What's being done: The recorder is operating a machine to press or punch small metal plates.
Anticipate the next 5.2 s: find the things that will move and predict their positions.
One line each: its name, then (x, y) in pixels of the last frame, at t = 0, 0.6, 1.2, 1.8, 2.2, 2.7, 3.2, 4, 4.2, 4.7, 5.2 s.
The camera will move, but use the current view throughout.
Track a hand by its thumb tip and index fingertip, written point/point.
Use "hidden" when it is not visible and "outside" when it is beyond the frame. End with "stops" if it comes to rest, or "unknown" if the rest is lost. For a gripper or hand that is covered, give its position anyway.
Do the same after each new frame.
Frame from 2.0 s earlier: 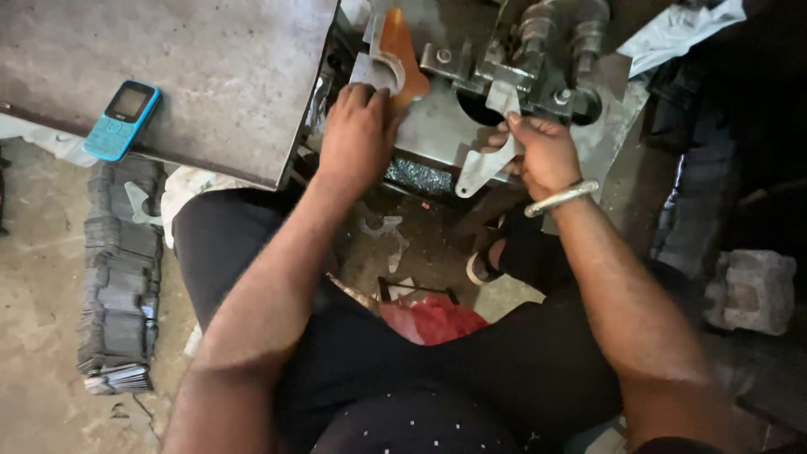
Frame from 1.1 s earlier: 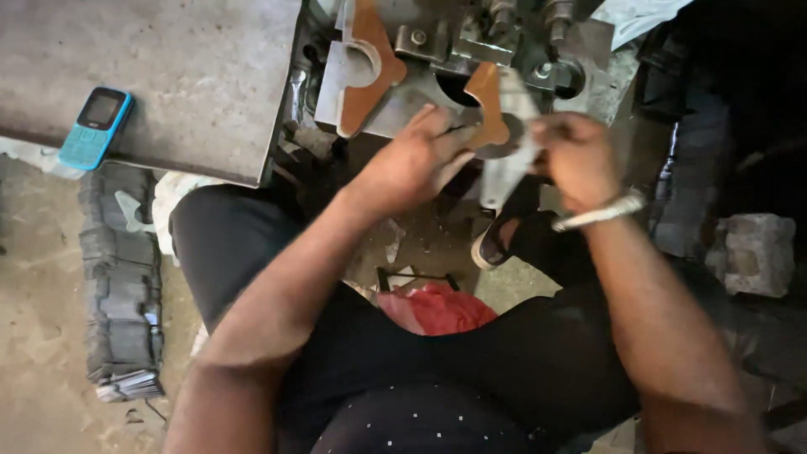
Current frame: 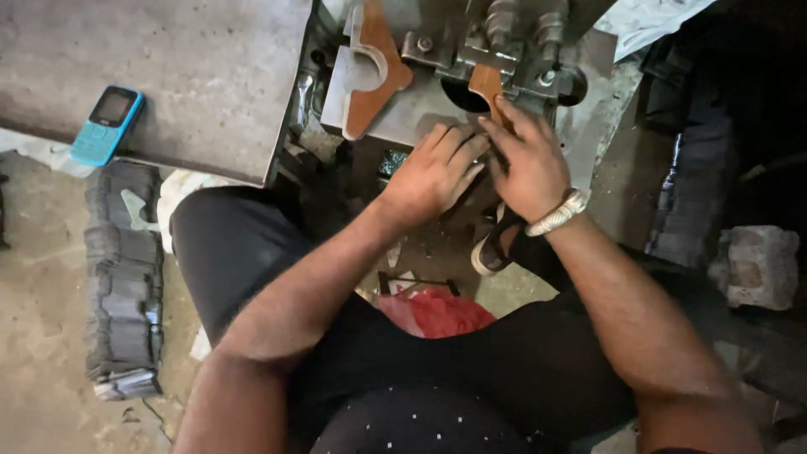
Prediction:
metal plate with one rusty side: (497, 113) (489, 119) (491, 116) (602, 106) (597, 87) (597, 87) (597, 87) hidden hidden hidden hidden
metal plate with one rusty side: (393, 72) (393, 63) (397, 56) (499, 114) (503, 116) (495, 113) (499, 128) (499, 124) (536, 142) (597, 101) (596, 89)
grey curved metal plate: hidden hidden hidden (392, 70) (392, 70) (392, 70) (392, 70) (437, 94) (492, 119) (502, 121) (495, 112)
left hand: (476, 172)/(484, 139) (383, 109)/(372, 84) (378, 95)/(377, 68) (488, 152)/(490, 128) (490, 157)/(494, 130) (482, 159)/(485, 131) (391, 125)/(378, 89) (422, 139)/(431, 108) (475, 160)/(480, 130) (485, 162)/(490, 125) (480, 168)/(492, 134)
right hand: (496, 162)/(483, 120) (495, 96)/(484, 112) (500, 93)/(490, 104) (614, 100)/(609, 103) (610, 75)/(623, 65) (494, 159)/(482, 118) (499, 109)/(490, 122) (510, 117)/(502, 121) (554, 137)/(547, 134) (610, 83)/(616, 75) (507, 160)/(494, 117)

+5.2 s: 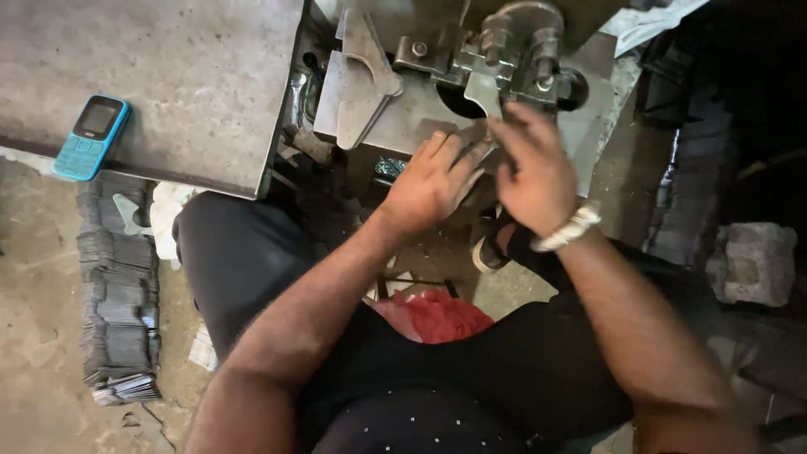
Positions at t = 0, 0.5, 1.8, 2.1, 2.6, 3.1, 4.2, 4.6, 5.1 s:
grey curved metal plate: (492, 120) (487, 150) (594, 119) (595, 103) (597, 90) (597, 90) (597, 90) hidden hidden
grey curved metal plate: (383, 82) (383, 82) (493, 121) (499, 123) (491, 122) (489, 156) (517, 139) (614, 95) (597, 80)
grey curved metal plate: hidden hidden (383, 79) (383, 79) (383, 79) (383, 79) (484, 120) (505, 115) (505, 118)
left hand: (478, 176)/(489, 142) (388, 126)/(367, 86) (480, 165)/(484, 133) (481, 166)/(485, 132) (477, 170)/(485, 133) (401, 119)/(395, 87) (458, 157)/(468, 126) (489, 158)/(493, 125) (489, 160)/(495, 126)
right hand: (505, 167)/(492, 124) (490, 141)/(477, 154) (605, 118)/(596, 121) (604, 81)/(608, 74) (515, 149)/(511, 119) (486, 162)/(483, 161) (521, 134)/(514, 137) (618, 78)/(616, 75) (584, 102)/(595, 83)

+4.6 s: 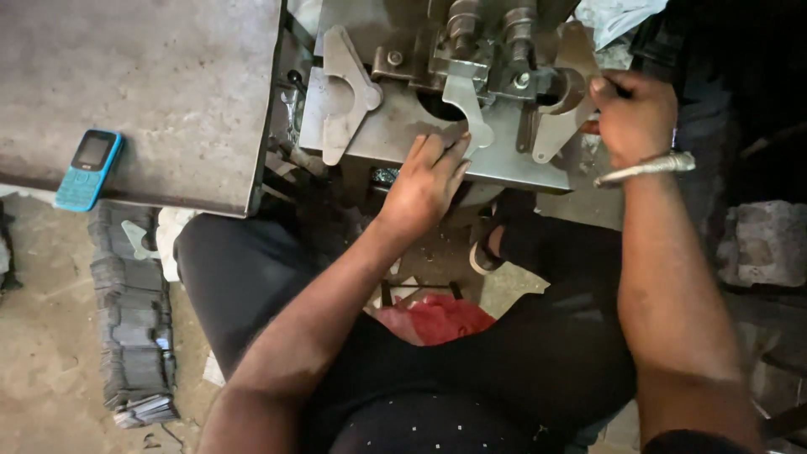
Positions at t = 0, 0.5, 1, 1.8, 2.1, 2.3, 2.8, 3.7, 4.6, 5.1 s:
grey curved metal plate: (585, 98) (560, 88) (560, 88) (560, 88) (560, 88) (560, 88) hidden hidden hidden hidden
grey curved metal plate: (477, 126) (477, 130) (455, 180) (468, 135) (467, 134) (512, 143) (576, 106) (573, 90) stops
grey curved metal plate: (363, 93) (363, 93) (363, 93) (352, 78) (442, 129) (470, 134) (473, 124) (464, 117) (468, 136) (469, 135)
grey curved metal plate: hidden hidden hidden hidden (360, 95) (360, 95) (360, 95) (360, 95) (360, 95) (427, 129)
left hand: (467, 169)/(467, 136) (466, 172)/(468, 137) (430, 178)/(424, 126) (344, 126)/(340, 92) (420, 175)/(433, 142) (454, 178)/(463, 146) (454, 172)/(465, 148) (457, 175)/(457, 144) (352, 137)/(344, 110) (409, 172)/(412, 139)
right hand: (592, 79)/(590, 76) (558, 107)/(566, 88) (464, 184)/(457, 165) (473, 113)/(460, 123) (478, 124)/(472, 128) (525, 138)/(519, 141) (601, 79)/(599, 80) (470, 168)/(455, 126) (470, 108)/(460, 120) (477, 113)/(469, 118)

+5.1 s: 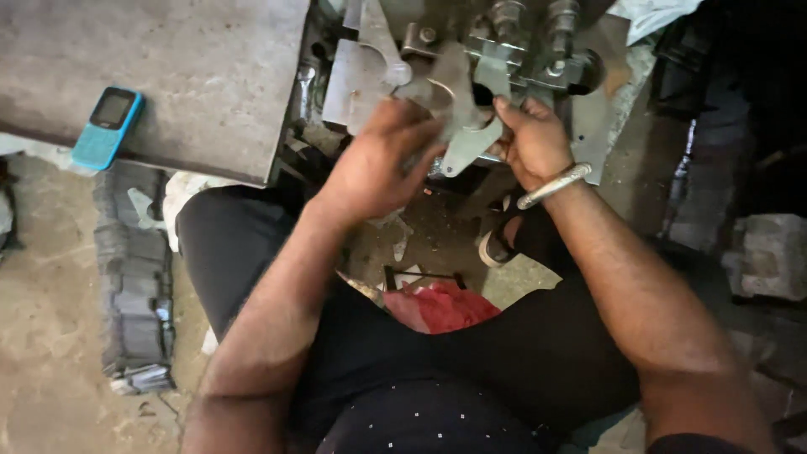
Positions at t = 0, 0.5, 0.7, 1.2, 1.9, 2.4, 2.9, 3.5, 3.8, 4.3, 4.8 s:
grey curved metal plate: (497, 120) (613, 96) (597, 84) (607, 73) (607, 73) (607, 73) (607, 73) hidden hidden hidden hidden
grey curved metal plate: (459, 107) (499, 109) (498, 106) (498, 102) (498, 119) (496, 120) (564, 125) (607, 73) stops
grey curved metal plate: (393, 66) (393, 66) (393, 66) (393, 66) (393, 66) (395, 51) (500, 116) (500, 111) (500, 111) (500, 143) (496, 118)
grey curved metal plate: hidden hidden hidden hidden hidden hidden (390, 65) (390, 65) (390, 65) (390, 65) (397, 91)
left hand: (436, 151)/(443, 117) (484, 153)/(487, 118) (477, 155)/(485, 124) (487, 157)/(491, 119) (382, 112)/(369, 80) (381, 96)/(381, 71) (482, 156)/(488, 124) (486, 154)/(489, 119) (486, 157)/(493, 124) (424, 133)/(404, 71) (385, 150)/(385, 110)
right hand: (506, 97)/(496, 102) (627, 82)/(623, 81) (608, 59)/(615, 52) (510, 150)/(500, 105) (504, 93)/(492, 104) (501, 94)/(487, 106) (575, 121)/(578, 119) (633, 59)/(644, 48) (528, 131)/(527, 104) (498, 151)/(493, 149) (500, 95)/(490, 103)

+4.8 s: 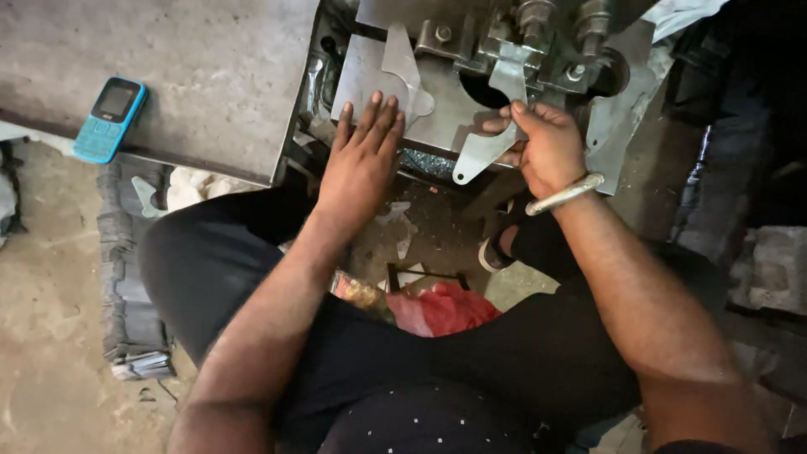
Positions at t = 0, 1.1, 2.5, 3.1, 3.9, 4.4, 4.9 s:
grey curved metal plate: (513, 126) (631, 100) (628, 87) (628, 87) hidden hidden hidden
grey curved metal plate: (414, 96) (520, 113) (508, 124) (505, 119) (605, 100) hidden hidden
stack of curved metal plates: hidden hidden hidden hidden hidden (584, 146) (573, 107)
left hand: (397, 154)/(399, 113) (492, 155)/(499, 122) (403, 121)/(403, 100) (428, 133)/(435, 126) (581, 201)/(594, 180) (549, 140)/(570, 108) (574, 154)/(606, 102)
right hand: (518, 102)/(507, 109) (659, 79)/(652, 82) (514, 94)/(500, 109) (517, 106)/(509, 112) (672, 68)/(673, 74) (595, 138)/(605, 138) (554, 116)/(549, 120)

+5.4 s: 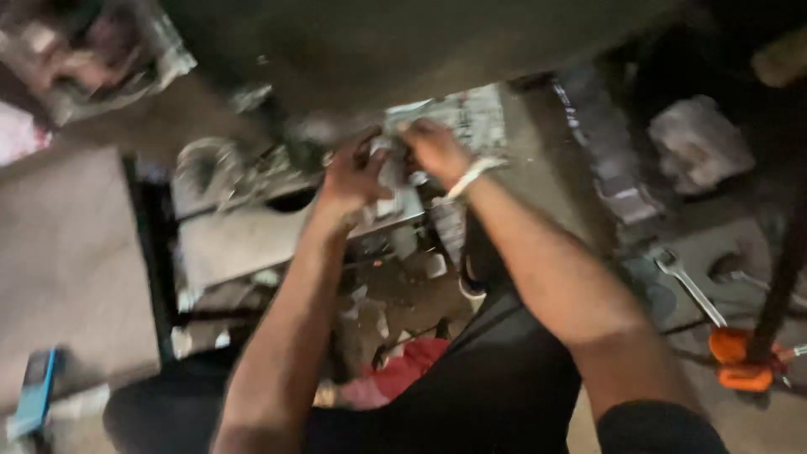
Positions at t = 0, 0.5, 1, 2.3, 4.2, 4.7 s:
left hand: (388, 159)/(381, 129) (364, 162)/(363, 136) (367, 169)/(369, 135) (361, 345)/(373, 328) (347, 353)/(357, 318) (334, 379)/(344, 342)
right hand: (402, 126)/(402, 139) (374, 178)/(366, 139) (373, 164)/(378, 130) (362, 159)/(410, 144) unknown

